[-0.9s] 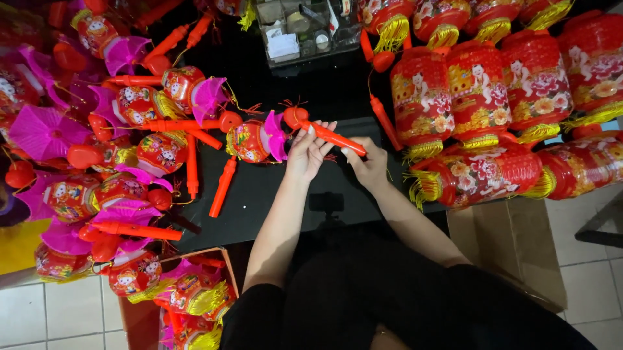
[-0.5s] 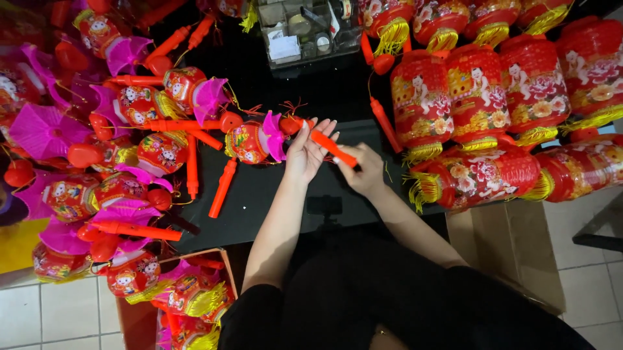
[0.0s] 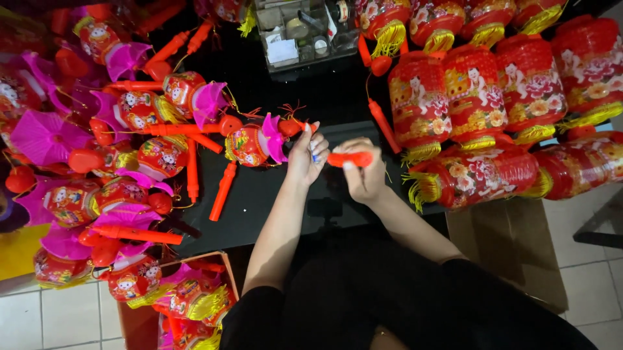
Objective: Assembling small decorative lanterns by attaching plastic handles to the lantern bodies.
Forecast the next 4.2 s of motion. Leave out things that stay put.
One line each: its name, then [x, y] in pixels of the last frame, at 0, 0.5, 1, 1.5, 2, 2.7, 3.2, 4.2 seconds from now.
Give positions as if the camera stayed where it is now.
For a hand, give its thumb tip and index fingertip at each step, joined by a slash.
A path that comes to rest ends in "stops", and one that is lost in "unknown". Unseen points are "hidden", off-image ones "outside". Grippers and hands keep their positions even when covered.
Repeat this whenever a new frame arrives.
red plastic handle tube: [349, 158] [337, 141] [360, 126] [327, 148] [328, 146] [332, 141] stops
blue and white battery: [314, 157] [324, 141] [341, 118] [338, 122] stops
left hand: [307, 125]/[319, 122] [305, 128]/[319, 123] [314, 127]/[323, 125] [307, 126]/[320, 119] [303, 129]/[319, 122] [315, 128]/[322, 118] [319, 128]/[322, 118] [321, 130]/[319, 116]
right hand: [340, 155]/[341, 149] [330, 150]/[334, 139] [349, 124]/[352, 119] [326, 153]/[324, 153] [329, 150]/[329, 152] [329, 151]/[335, 142] [334, 147]/[334, 141] [335, 147]/[333, 142]

